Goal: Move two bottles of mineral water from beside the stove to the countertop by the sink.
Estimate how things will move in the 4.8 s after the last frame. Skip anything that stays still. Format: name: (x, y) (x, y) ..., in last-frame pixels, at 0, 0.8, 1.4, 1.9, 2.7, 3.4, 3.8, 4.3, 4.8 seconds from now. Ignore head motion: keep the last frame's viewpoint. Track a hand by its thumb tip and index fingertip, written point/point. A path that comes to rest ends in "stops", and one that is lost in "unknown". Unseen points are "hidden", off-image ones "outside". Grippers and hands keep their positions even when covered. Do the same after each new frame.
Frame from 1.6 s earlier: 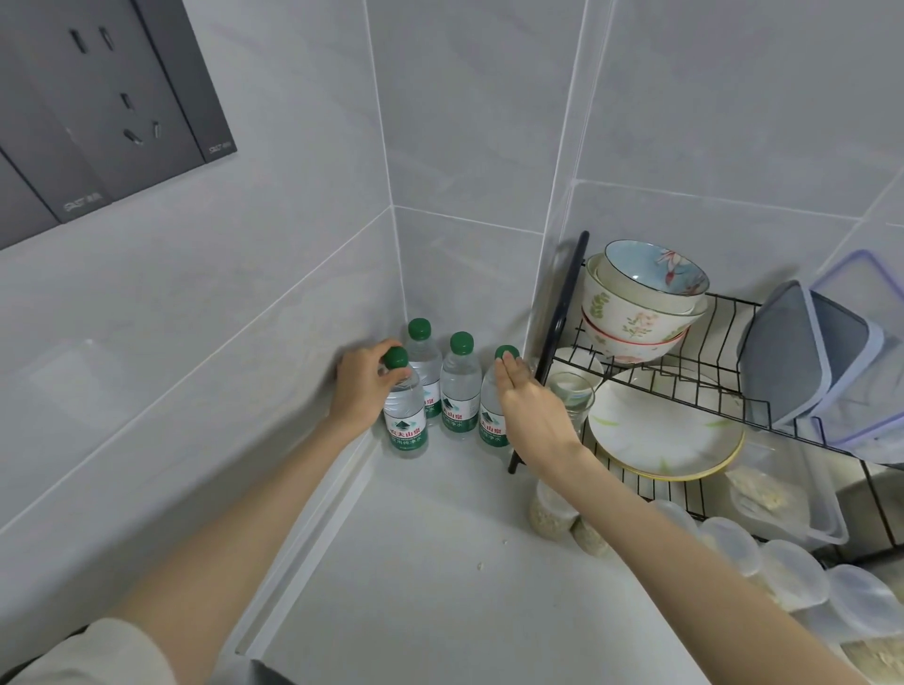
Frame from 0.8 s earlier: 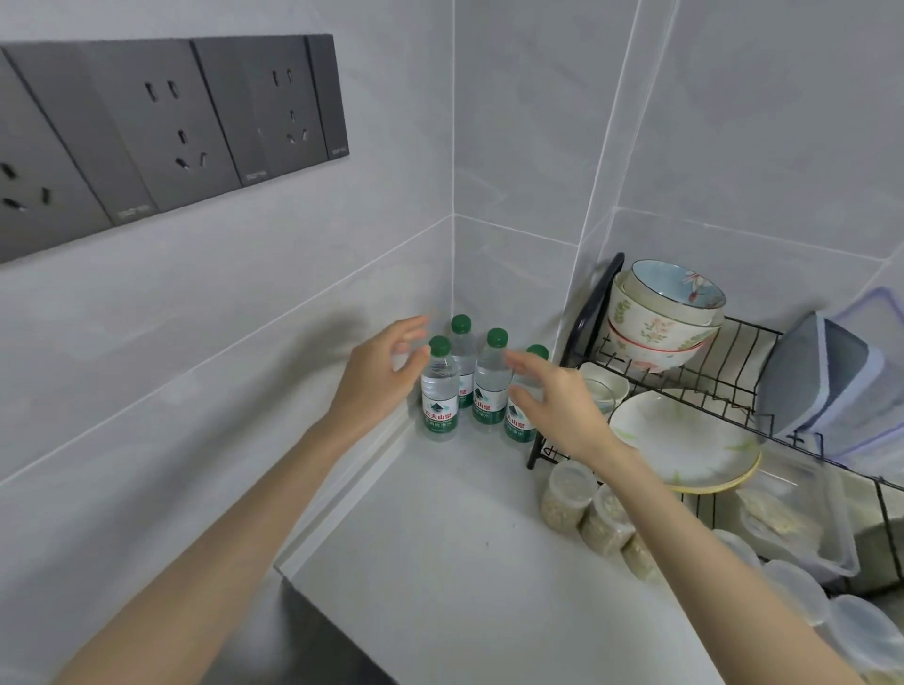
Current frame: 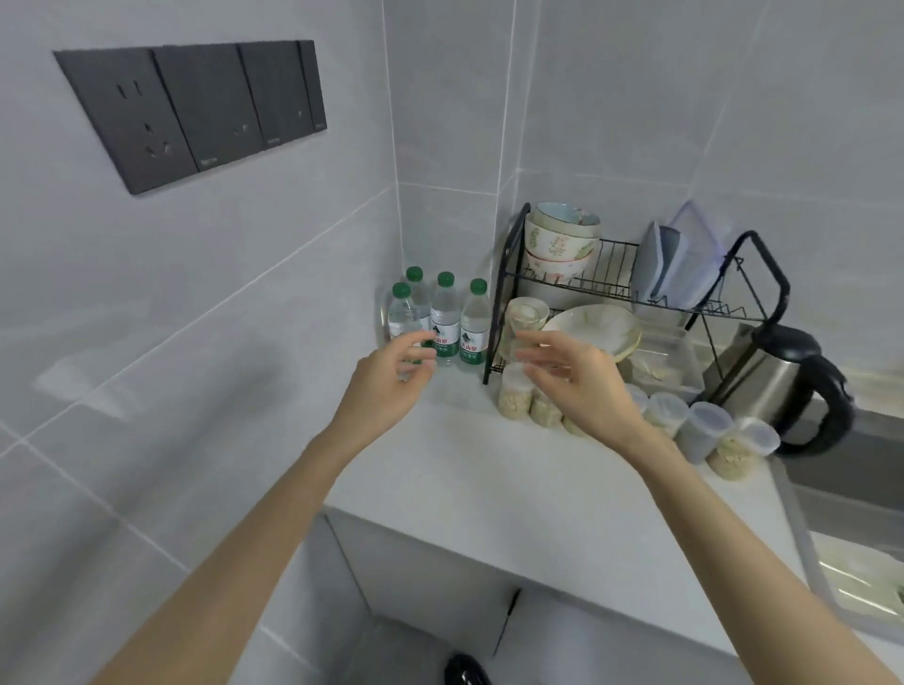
left hand: (431, 363)/(438, 334) outside unknown
right hand: (528, 366)/(516, 337) outside unknown

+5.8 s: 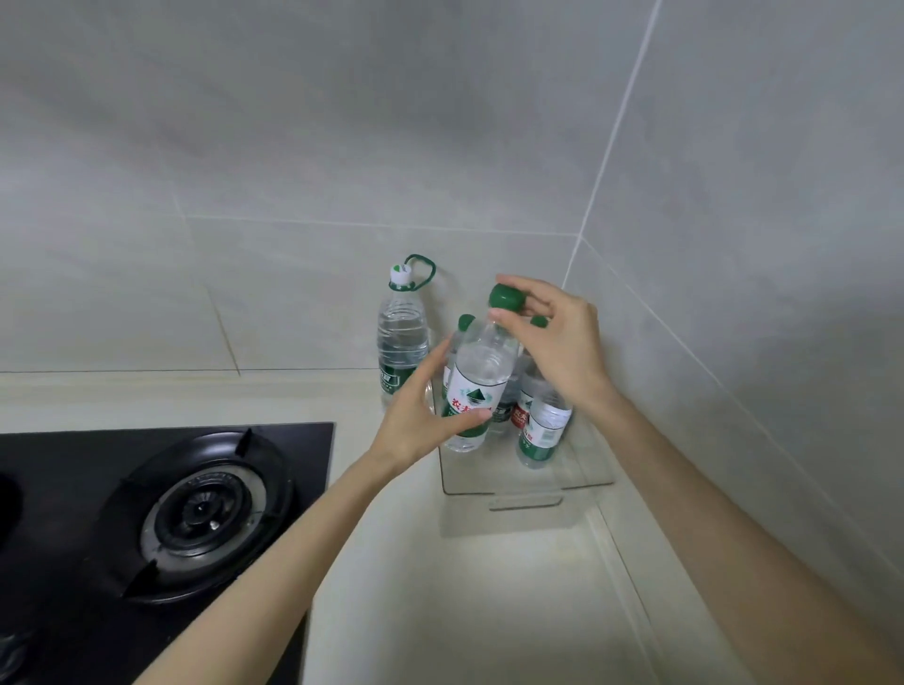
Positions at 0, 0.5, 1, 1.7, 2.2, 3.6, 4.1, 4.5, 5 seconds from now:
green-capped water bottle: (479, 374) (419, 368) (367, 380) (344, 382) (263, 382) hidden hidden hidden hidden
green-capped water bottle: (458, 346) (458, 346) (463, 390) (466, 367) (394, 361) hidden hidden hidden hidden
left hand: (489, 413)/(456, 334) (441, 397)/(405, 327) (392, 397)/(355, 332) (366, 398)/(329, 333) (296, 406)/(229, 323) unknown
right hand: (488, 316)/(497, 276) (443, 302)/(442, 258) (460, 360)/(469, 334) (461, 334)/(471, 308) (383, 300)/(386, 248) unknown

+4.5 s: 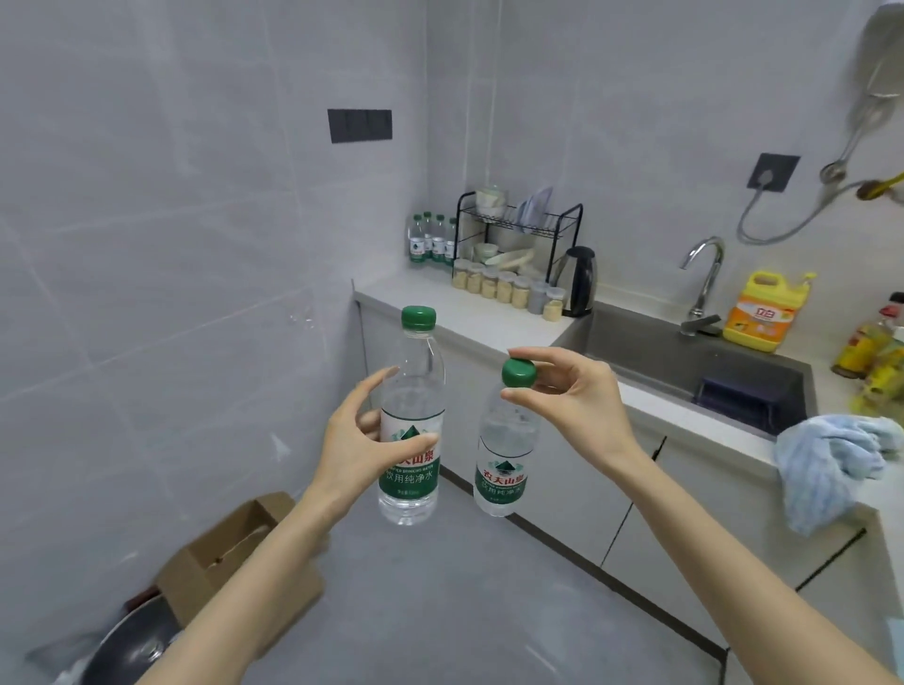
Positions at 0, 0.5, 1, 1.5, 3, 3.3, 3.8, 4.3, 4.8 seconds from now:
green-capped water bottle: (412, 421) (375, 310) (381, 259) (390, 245) (402, 256) (399, 242) (400, 248) (400, 246) (403, 240)
green-capped water bottle: (506, 442) (428, 327) (416, 267) (419, 249) (419, 247) (420, 247) (424, 237) stops
left hand: (430, 444)/(400, 368) (382, 314)/(363, 273) (386, 258)/(374, 229) (398, 242)/(384, 224) (404, 249)/(402, 239) (402, 227)/(403, 211) (403, 231)/(406, 221) (401, 228)/(402, 224) (403, 223)/(405, 219)
right hand: (503, 397)/(510, 354) (422, 290)/(427, 266) (412, 240)/(416, 221) (414, 229)/(417, 217) (417, 232)/(420, 225) (419, 231)/(420, 223) stops

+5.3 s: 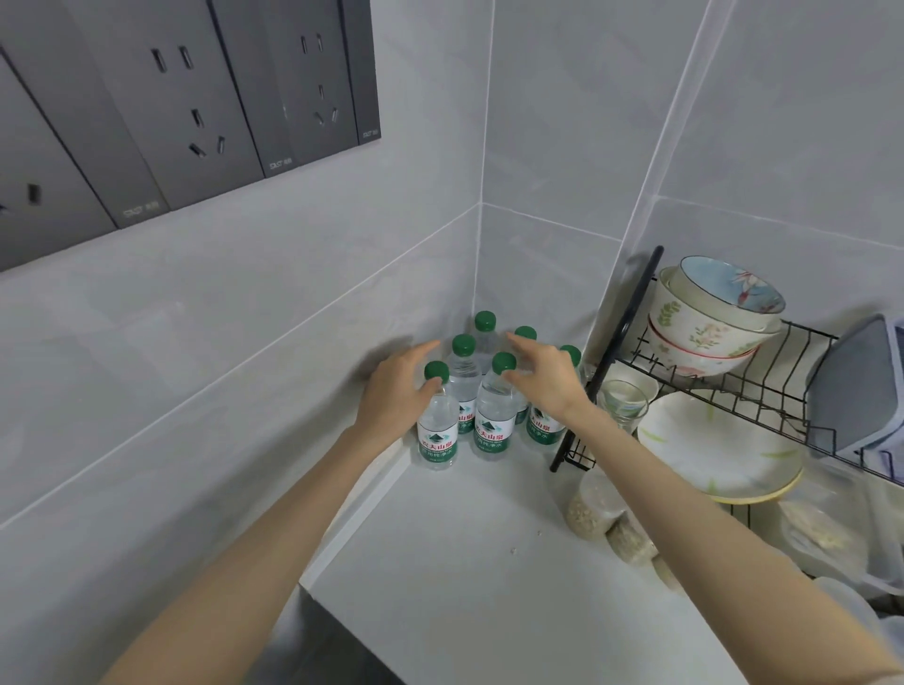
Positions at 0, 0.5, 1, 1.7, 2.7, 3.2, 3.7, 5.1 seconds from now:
left hand: (437, 378)/(435, 339) (423, 395)/(420, 346) (432, 556)/(440, 492) unknown
right hand: (508, 375)/(509, 334) (532, 404)/(525, 352) (566, 579)/(559, 515) unknown

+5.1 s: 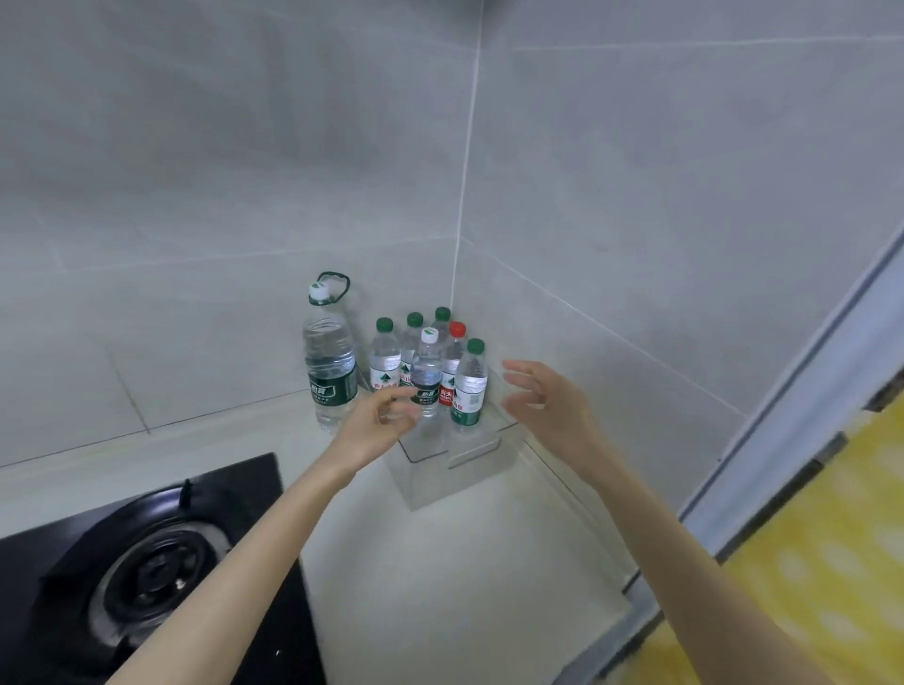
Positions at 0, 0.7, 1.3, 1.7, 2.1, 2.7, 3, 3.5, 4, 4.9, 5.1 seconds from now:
green-capped water bottle: (469, 386) (470, 383) (466, 387) (431, 355) (392, 352) (332, 386) (324, 393) (304, 379) (178, 460) hidden hidden
white-capped water bottle with dark green label: (427, 373) (427, 373) (427, 373) (427, 373) (427, 373) (426, 376) (424, 376) (400, 329) (313, 371) hidden hidden
left hand: (413, 417)/(419, 393) (419, 445)/(396, 413) (421, 444)/(396, 411) (449, 373)/(411, 328) (425, 359)/(386, 323) (374, 370)/(328, 355) (365, 373)/(320, 358) (349, 364)/(299, 341) (260, 437)/(182, 411) unknown
right hand: (506, 401)/(502, 367) (471, 361)/(473, 340) (464, 355)/(464, 335) (438, 311)/(435, 282) (408, 295)/(399, 265) (421, 343)/(423, 331) (418, 345)/(421, 332) (392, 282)/(394, 260) (290, 308)/(279, 267) unknown

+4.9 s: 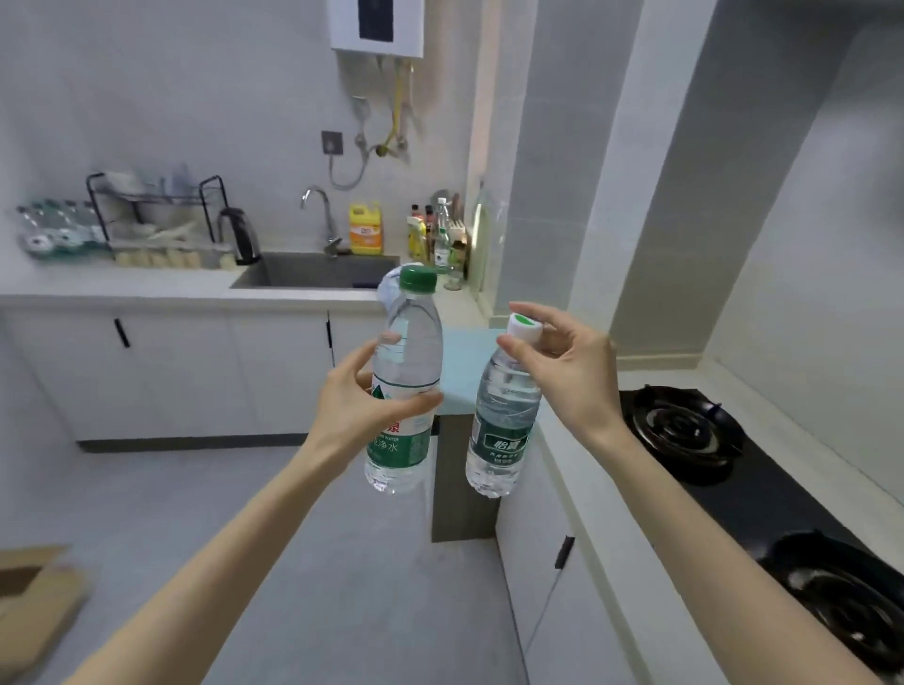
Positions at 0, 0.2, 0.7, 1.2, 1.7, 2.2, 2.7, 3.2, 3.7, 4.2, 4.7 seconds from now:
green-capped water bottle: (404, 383) (272, 367) (59, 338) outside outside outside outside outside (18, 220) (33, 230) (32, 224)
white-capped water bottle with dark green label: (504, 408) (363, 382) (161, 335) (86, 265) (35, 237) (16, 204) (40, 195) (43, 198) (49, 211) (55, 214) (55, 215)
left hand: (435, 401)/(406, 340) (303, 382)/(276, 326) (99, 343)/(53, 303) (24, 271)/outside outside outside (7, 204)/outside (17, 208)/outside (33, 225)/(17, 214) (46, 233)/(34, 226) (44, 226)/(33, 219)
right hand: (498, 339)/(510, 306) (359, 318)/(373, 283) (136, 278)/(145, 247) (53, 220)/(55, 198) (8, 201)/(9, 184) (2, 179)/(4, 165) (26, 177)/(29, 169) (32, 184)/(35, 178) (46, 206)/(52, 200) (58, 210)/(61, 207) (30, 193)/(34, 189)

